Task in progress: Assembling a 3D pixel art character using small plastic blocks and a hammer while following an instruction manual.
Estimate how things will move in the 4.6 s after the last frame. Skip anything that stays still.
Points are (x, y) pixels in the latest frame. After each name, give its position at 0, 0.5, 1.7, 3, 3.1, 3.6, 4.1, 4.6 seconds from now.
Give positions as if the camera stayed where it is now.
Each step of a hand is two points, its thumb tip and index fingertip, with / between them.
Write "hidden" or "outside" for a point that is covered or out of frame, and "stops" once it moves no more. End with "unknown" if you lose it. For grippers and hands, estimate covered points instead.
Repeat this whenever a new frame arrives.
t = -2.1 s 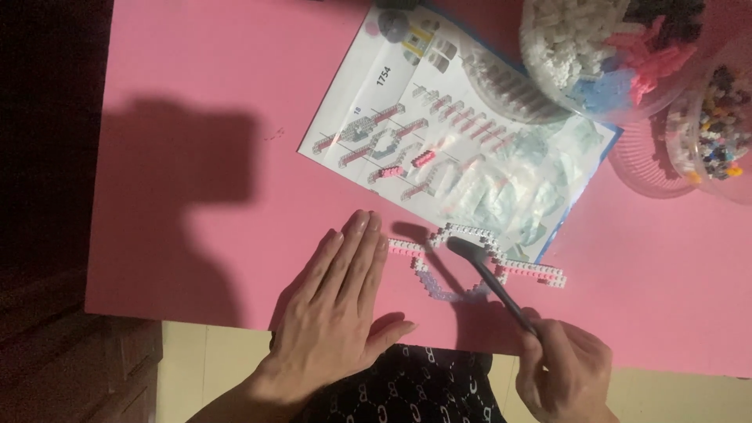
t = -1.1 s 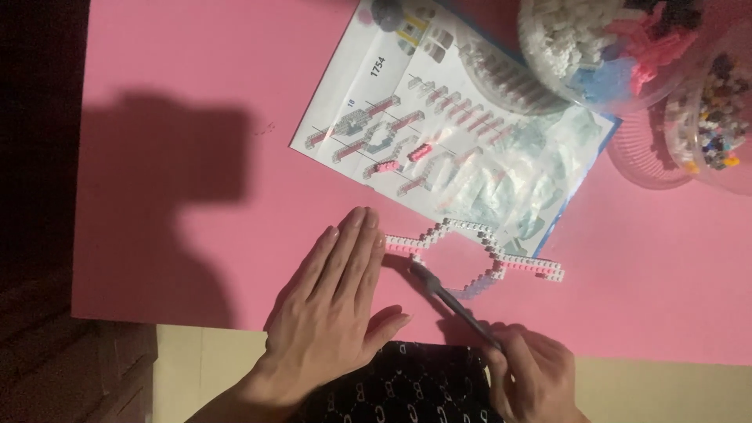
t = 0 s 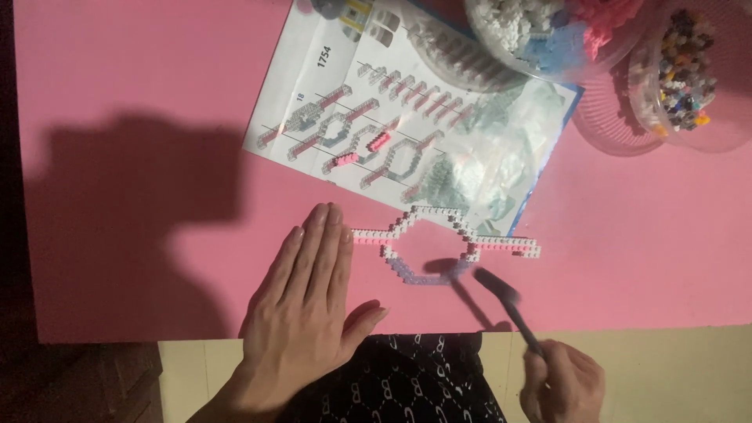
small black hammer: (516, 316) (528, 288) (506, 325) (468, 304) (488, 325) (525, 326) (527, 323) (482, 328)
thin block ring layer with pink ears: (431, 246) (428, 247) (407, 278) stops
left hand: (388, 307)/(344, 224) (388, 305)/(345, 224) (415, 304)/(391, 219) (412, 304)/(400, 223) stops
right hand: (536, 356)/(532, 369) (551, 332)/(540, 342) (525, 358)/(513, 372) (505, 353)/(503, 371) (517, 362)/(508, 385) (550, 377)/(540, 385) (548, 379)/(533, 386) (505, 370)/(500, 386)

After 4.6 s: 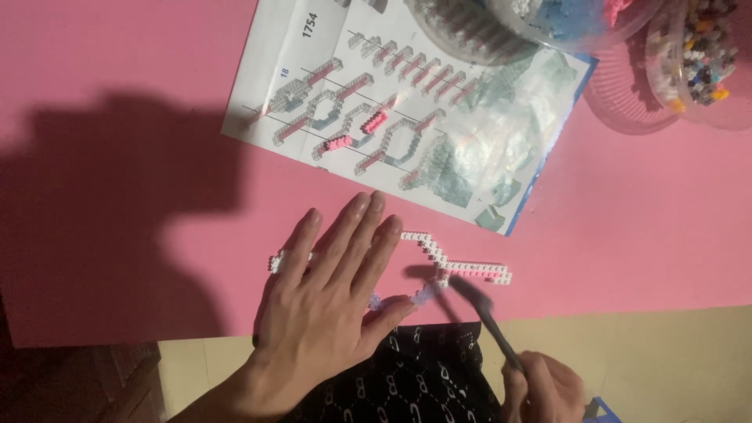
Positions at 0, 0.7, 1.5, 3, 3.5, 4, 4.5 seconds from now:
small black hammer: (491, 325) (640, 211) outside stops
thin block ring layer with pink ears: (407, 270) (401, 281) (410, 294) hidden hidden hidden hidden
left hand: (420, 299)/(399, 210) (353, 301)/(311, 231) (290, 314)/(266, 293) outside outside outside outside
right hand: (511, 361)/(504, 375) (622, 252)/(636, 268) (481, 290)/(490, 260) unknown

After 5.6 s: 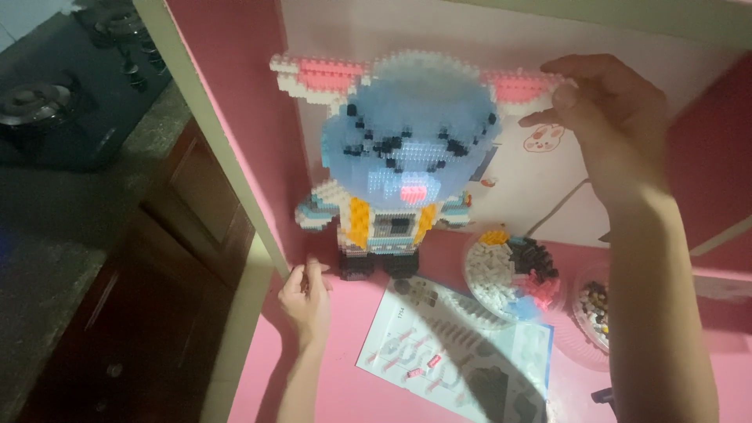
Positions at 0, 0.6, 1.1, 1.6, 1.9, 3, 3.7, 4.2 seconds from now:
thin block ring layer with pink ears: (423, 80) (427, 78) (432, 79) (431, 80) (430, 79) (418, 75) (486, 338) outside
thick block head section with pink ears: (417, 101) (417, 101) (417, 101) (417, 101) (417, 101) (419, 97) (468, 308) (471, 421)
left hand: (311, 261)/(327, 277) (311, 262)/(327, 270) (312, 261)/(327, 278) (313, 262)/(328, 278) (313, 263)/(327, 278) (246, 79)/(236, 69) (300, 295)/(329, 313) outside/(362, 393)
right hand: (555, 90)/(547, 74) (559, 85)/(547, 76) (566, 84)/(554, 81) (564, 81)/(556, 80) (587, 73)/(559, 77) (562, 51)/(565, 99) (652, 296)/(588, 299) outside

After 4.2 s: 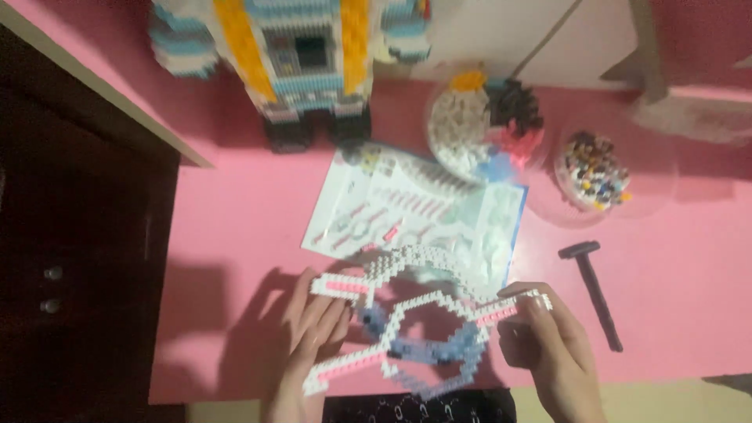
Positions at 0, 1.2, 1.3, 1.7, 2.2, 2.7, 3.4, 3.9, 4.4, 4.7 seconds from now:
thin block ring layer with pink ears: (432, 343) (441, 330) (448, 331) (441, 327) (428, 327) (425, 321) (296, 338) stops
thick block head section with pink ears: (425, 296) (432, 286) (438, 293) (437, 291) (431, 291) (413, 288) (290, 309) stops
instruction sheet: (416, 216) (416, 216) (416, 216) (416, 216) (416, 216) (416, 216) (416, 216) (417, 217) (418, 228) (431, 236)
left hand: (303, 338)/(311, 276) (374, 347)/(342, 288) (394, 384)/(355, 316) (358, 368)/(353, 347) (348, 359)/(342, 336) (346, 346)/(336, 308) (216, 361)/(197, 347) (221, 351)/(202, 333) (219, 347)/(194, 329) (217, 344)/(191, 327)
right hand: (528, 296)/(499, 305) (503, 274)/(492, 273) (508, 277)/(495, 270) (503, 279)/(492, 268) (496, 312)/(487, 269) (483, 293)/(471, 283) (371, 313)/(370, 272) (469, 276)/(470, 216) (466, 295)/(473, 236) (470, 312)/(486, 255)

